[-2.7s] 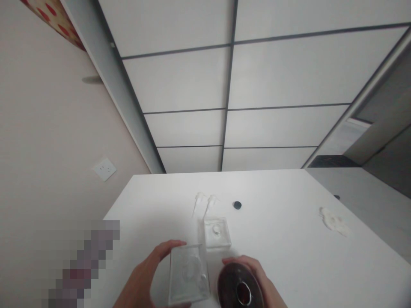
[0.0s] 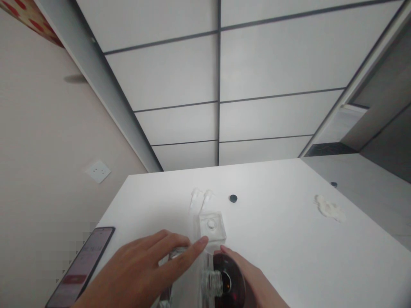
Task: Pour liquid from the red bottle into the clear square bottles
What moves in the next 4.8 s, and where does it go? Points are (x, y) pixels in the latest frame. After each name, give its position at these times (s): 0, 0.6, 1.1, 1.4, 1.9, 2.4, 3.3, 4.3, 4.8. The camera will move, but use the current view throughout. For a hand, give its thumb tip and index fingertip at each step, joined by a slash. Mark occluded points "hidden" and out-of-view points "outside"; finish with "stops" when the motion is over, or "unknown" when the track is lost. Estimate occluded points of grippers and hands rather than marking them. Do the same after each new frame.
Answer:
left hand: (186, 291)/(206, 241) (186, 297)/(207, 242) (187, 299)/(209, 243) (190, 292)/(211, 241) (186, 289)/(213, 240) (180, 300)/(211, 240) (178, 306)/(213, 241) outside/(211, 243) outside/(212, 241)

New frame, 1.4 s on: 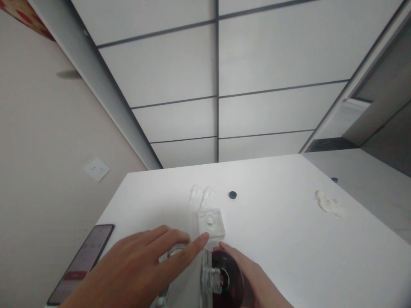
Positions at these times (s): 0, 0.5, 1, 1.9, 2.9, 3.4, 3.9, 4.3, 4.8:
left hand: (187, 289)/(208, 238) (184, 286)/(209, 238) (177, 296)/(208, 238) (176, 303)/(210, 239) (171, 307)/(208, 240) (176, 307)/(209, 238) outside/(209, 239) outside/(211, 239) outside/(211, 239)

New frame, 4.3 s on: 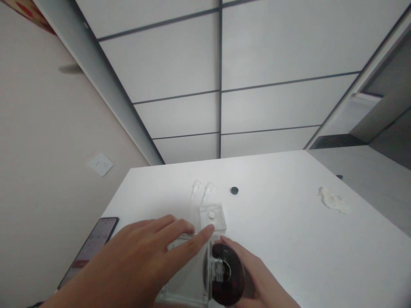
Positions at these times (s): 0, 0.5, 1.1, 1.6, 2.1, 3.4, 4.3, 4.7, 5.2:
left hand: (177, 303)/(212, 231) (174, 302)/(212, 232) (177, 306)/(213, 232) (171, 304)/(213, 233) (183, 300)/(213, 233) (182, 302)/(213, 234) (191, 303)/(204, 250) (178, 297)/(201, 250) (178, 296)/(200, 256)

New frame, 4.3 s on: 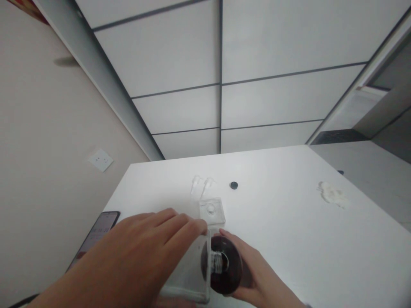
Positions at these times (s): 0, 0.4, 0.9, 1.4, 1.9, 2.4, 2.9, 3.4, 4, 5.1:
clear square bottle: (184, 263) (185, 263) (186, 263) (186, 263) (188, 265) (189, 266) (190, 264) (192, 265) (193, 265) (196, 266)
left hand: (189, 293)/(202, 242) (176, 287)/(199, 243) (177, 286)/(198, 248) (175, 277)/(199, 247) (182, 286)/(196, 252) (180, 284)/(198, 252) (183, 289)/(199, 252) (187, 293)/(209, 244) (185, 296)/(211, 245) (197, 295)/(213, 246)

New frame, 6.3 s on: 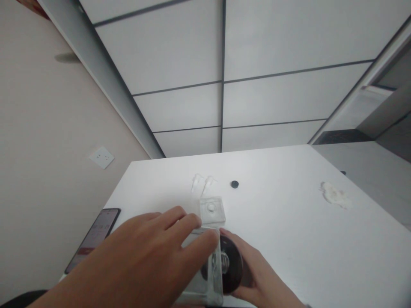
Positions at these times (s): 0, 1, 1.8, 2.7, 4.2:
clear square bottle: (197, 266) (197, 265) (203, 266) (206, 268) (217, 271)
left hand: (197, 289)/(211, 247) (187, 273)/(211, 248) (196, 254)/(213, 244) (198, 279)/(216, 249) (210, 259)/(220, 251)

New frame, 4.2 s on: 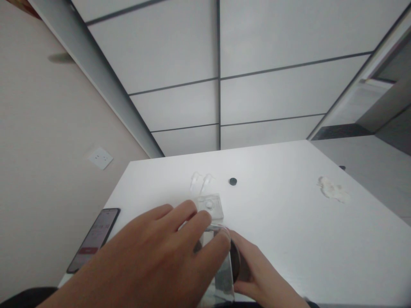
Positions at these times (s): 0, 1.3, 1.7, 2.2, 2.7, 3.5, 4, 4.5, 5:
dark red round bottle: (235, 262) (238, 262) (239, 262) (239, 263) (240, 263) (240, 264) (240, 264) (228, 260) (220, 258)
clear square bottle: (213, 267) (219, 267) (221, 267) (222, 268) (224, 267) (226, 268) (227, 267) (208, 266) (186, 260)
left hand: (205, 255)/(216, 247) (213, 246)/(222, 246) (214, 247)/(222, 249) (217, 245)/(224, 246) (216, 248)/(225, 249) (219, 248)/(226, 249) (222, 251)/(225, 251) (204, 265)/(223, 237) (182, 280)/(203, 232)

